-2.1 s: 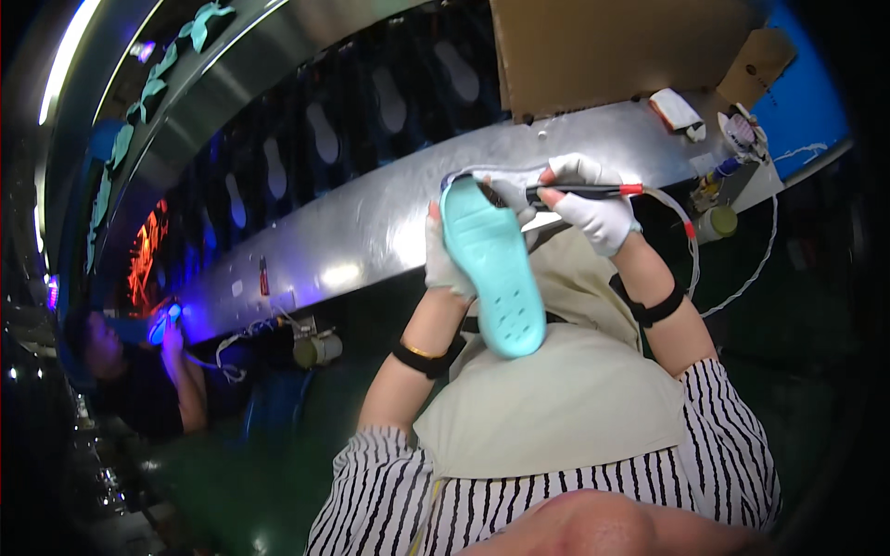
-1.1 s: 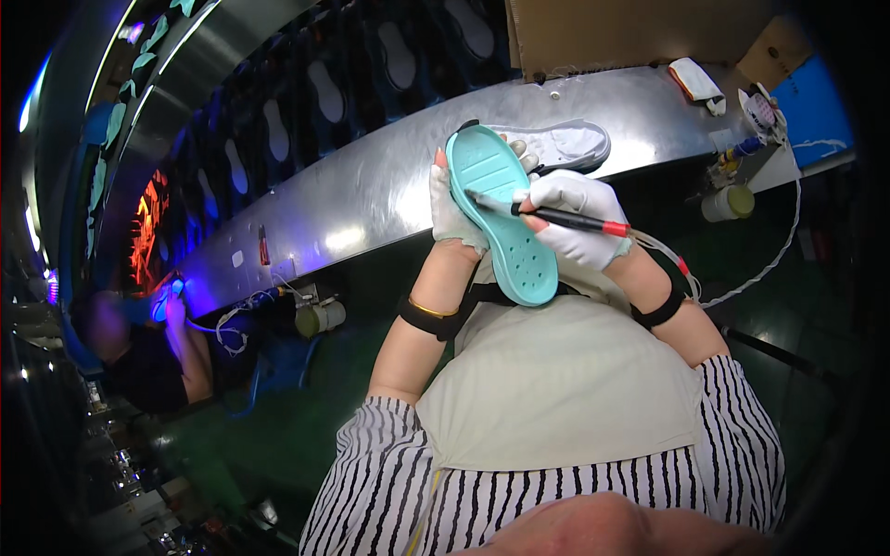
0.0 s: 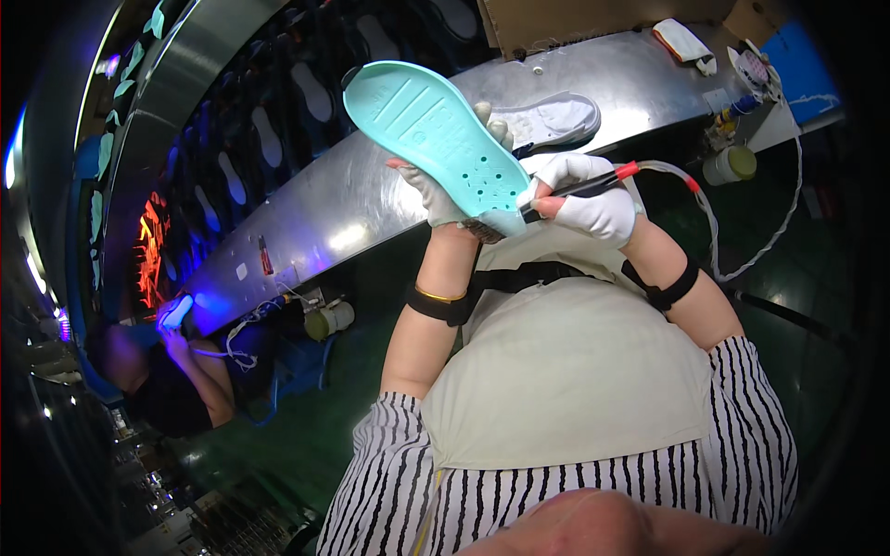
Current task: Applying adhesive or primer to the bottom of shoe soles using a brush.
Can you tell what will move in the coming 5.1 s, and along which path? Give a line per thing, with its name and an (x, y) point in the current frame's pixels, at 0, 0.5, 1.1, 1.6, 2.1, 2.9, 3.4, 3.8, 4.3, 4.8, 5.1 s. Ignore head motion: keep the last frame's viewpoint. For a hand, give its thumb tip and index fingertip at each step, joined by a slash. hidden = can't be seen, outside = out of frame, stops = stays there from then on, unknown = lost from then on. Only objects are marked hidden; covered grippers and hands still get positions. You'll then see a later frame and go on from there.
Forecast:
black glue brush with red tape and hose: (556, 197) (569, 196) (565, 176) (575, 126) (555, 151) (562, 151) (551, 201) (556, 183) (550, 179) (569, 155) (565, 141)
turquoise shoe sole: (439, 143) (494, 143) (481, 136) (484, 174) (500, 173) (481, 129) (472, 107) (482, 108) (511, 118) (510, 141) (491, 108)
left hand: (377, 164)/(449, 98) (437, 125)/(518, 119) (441, 95)/(488, 114) (444, 154)/(499, 137) (447, 145)/(491, 130) (424, 149)/(501, 111) (414, 132)/(483, 94) (419, 125)/(485, 95) (443, 102)/(498, 107) (471, 103)/(495, 115) (423, 108)/(486, 97)
right hand: (536, 209)/(538, 197) (556, 234)/(548, 218) (552, 201)/(548, 194) (547, 127)/(548, 115) (529, 162)/(528, 151) (537, 159)/(535, 148) (526, 205)/(534, 200) (528, 206)/(533, 193) (527, 209)/(527, 188) (559, 180)/(546, 168) (535, 160)/(535, 147)

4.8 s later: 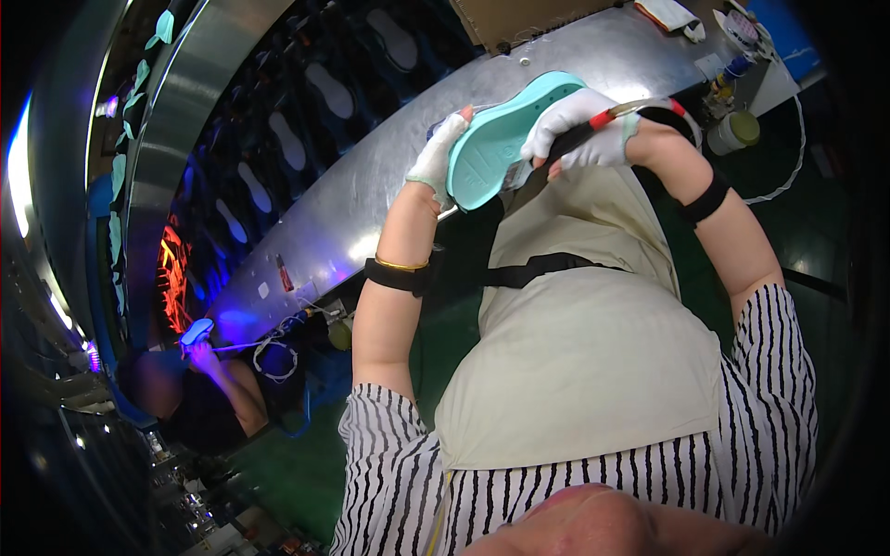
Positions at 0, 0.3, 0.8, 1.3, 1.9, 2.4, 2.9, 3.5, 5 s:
black glue brush with red tape and hose: (560, 145) (553, 132) (527, 185) (533, 129) (557, 101) (546, 159) (627, 108) (593, 122) (514, 170)
turquoise shoe sole: (506, 136) (482, 106) (467, 115) (470, 130) (474, 128) (440, 103) hidden outside hidden
turquoise shoe sole: hidden hidden hidden hidden hidden hidden (133, 18) (158, 19) (496, 198)
left hand: (460, 105)/(487, 113) (413, 117)/(474, 97) (421, 145)/(464, 106) (429, 150)/(477, 116) (421, 146)/(480, 117) (380, 130)/(440, 97) unknown
right hand: (555, 171)/(540, 161) (526, 154)/(524, 142) (502, 191)/(501, 178) (501, 142)/(500, 129) (530, 112)/(532, 102) (538, 169)/(532, 167) (602, 117)/(611, 109) (573, 132)/(574, 118) (486, 188)/(479, 171)

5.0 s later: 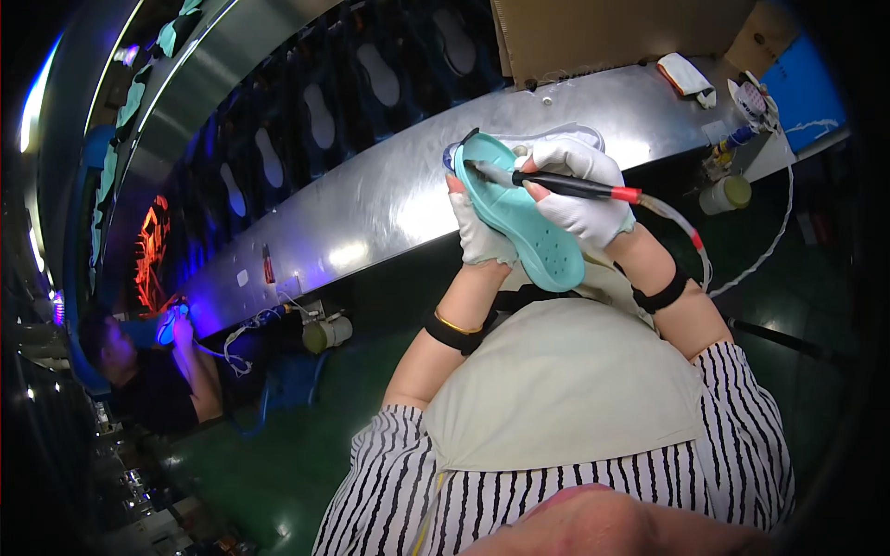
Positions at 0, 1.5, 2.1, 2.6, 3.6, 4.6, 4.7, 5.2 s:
black glue brush with red tape and hose: (553, 182) (555, 226) (565, 218) (567, 210) (561, 182) (568, 217) (572, 201) (567, 215)
turquoise shoe sole: (517, 214) (442, 171) (505, 167) (496, 168) (510, 193) (498, 140) (495, 135) (498, 121)
left hand: (437, 178)/(499, 151) (386, 189)/(457, 132) (458, 138)/(517, 144) (472, 124)/(505, 153) (459, 168)/(502, 152) (446, 162)/(506, 129) (439, 159)/(500, 124) (439, 142)/(503, 115)
right hand: (526, 195)/(524, 177) (535, 237)/(538, 225) (552, 250)/(547, 233) (554, 234)/(550, 225) (542, 191)/(537, 171) (542, 227)/(543, 214) (544, 214)/(550, 201) (542, 230)/(546, 217)

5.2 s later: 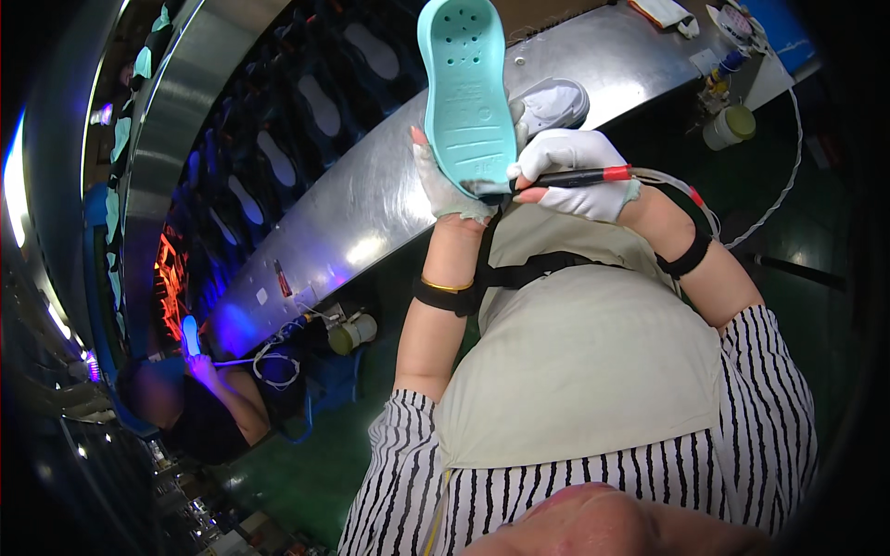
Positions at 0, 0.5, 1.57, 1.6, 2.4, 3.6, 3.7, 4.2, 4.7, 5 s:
black glue brush with red tape and hose: (552, 179) (556, 165) (552, 157) (552, 150) (557, 64) (643, 90) (643, 95) (611, 97) (583, 95) (569, 104)
turquoise shoe sole: (466, 95) (476, 93) (477, 103) (477, 102) (482, 126) outside outside outside hidden hidden
turquoise shoe sole: hidden hidden hidden hidden hidden (130, 31) (130, 31) (149, 29) (132, 78) (384, 235)
left hand: (406, 131)/(467, 88) (408, 108)/(479, 84) (415, 117)/(479, 91) (415, 120)/(478, 93) (423, 139)/(492, 111) outside unknown
right hand: (529, 200)/(530, 185) (537, 188)/(531, 166) (520, 169)/(521, 163) (521, 164)/(522, 162) (529, 73)/(529, 58) (622, 102)/(632, 94) (616, 108)/(624, 97) (595, 113)/(592, 99) (559, 108)/(555, 89) (548, 112)/(545, 92)

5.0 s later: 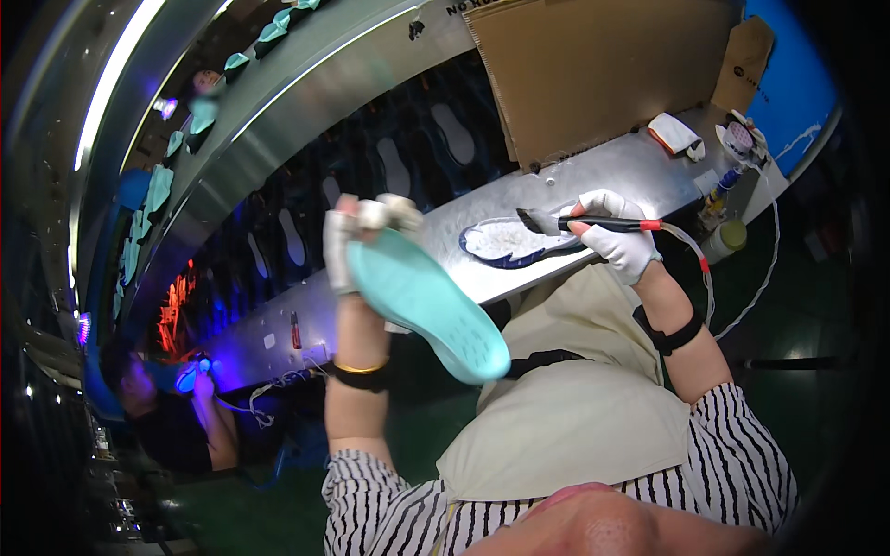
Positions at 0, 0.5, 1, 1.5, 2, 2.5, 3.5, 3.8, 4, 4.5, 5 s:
black glue brush with red tape and hose: (591, 222) (578, 228) (550, 272) (563, 290) (571, 289) (563, 290) (591, 243) (578, 249) (581, 245) (567, 256) (557, 293)
turquoise shoe sole: (428, 304) (535, 298) (526, 288) (520, 304) (502, 266) (471, 250) (456, 213) (509, 293) (520, 295) (523, 286) (499, 267)
left hand: (337, 205)/(366, 239) (466, 246)/(531, 230) (455, 249)/(511, 227) (459, 263)/(521, 245) (458, 276)/(519, 239) (423, 265)/(486, 221) (391, 230)/(445, 197) (462, 271)/(506, 254) (480, 273)/(515, 256) (476, 263)/(516, 246) (449, 253)/(494, 227)
right hand: (574, 227)/(574, 211) (556, 236)/(557, 219) (532, 272)/(530, 264) (544, 303)/(543, 291) (554, 297)/(552, 287) (544, 295)/(545, 290) (572, 270)/(566, 253) (556, 255)/(555, 243) (569, 246)/(567, 239) (541, 266)/(539, 254) (544, 301)/(542, 293)

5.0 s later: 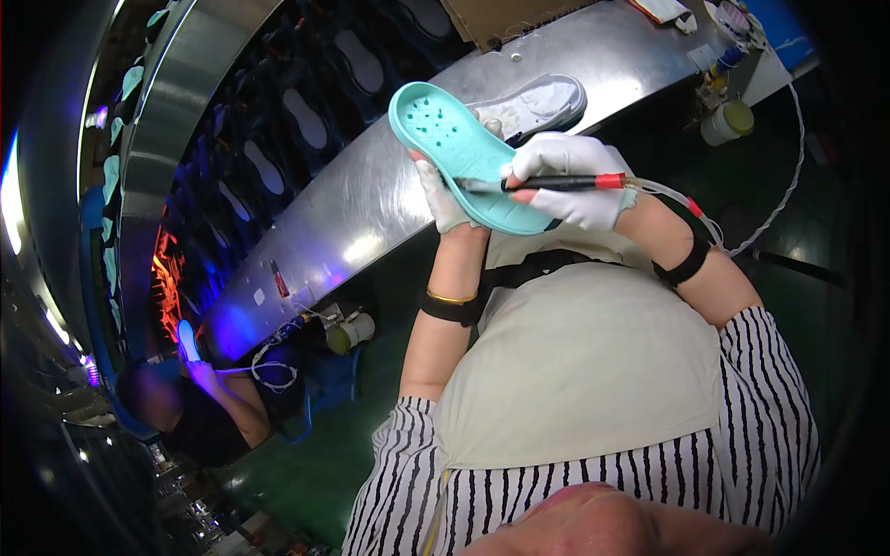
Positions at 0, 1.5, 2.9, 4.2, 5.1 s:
black glue brush with red tape and hose: (542, 183) (549, 183) (547, 135) (560, 132) (537, 96)
turquoise shoe sole: (469, 160) (462, 101) (468, 114) (460, 132) (466, 134)
left hand: (400, 155)/(452, 114) (400, 130)/(465, 92) (412, 135)/(463, 107) (407, 148)/(456, 118) (409, 149)/(475, 113)
right hand: (527, 196)/(523, 186) (520, 207)/(518, 193) (514, 150)/(514, 146) (544, 140)/(544, 139) (512, 116)/(511, 102)

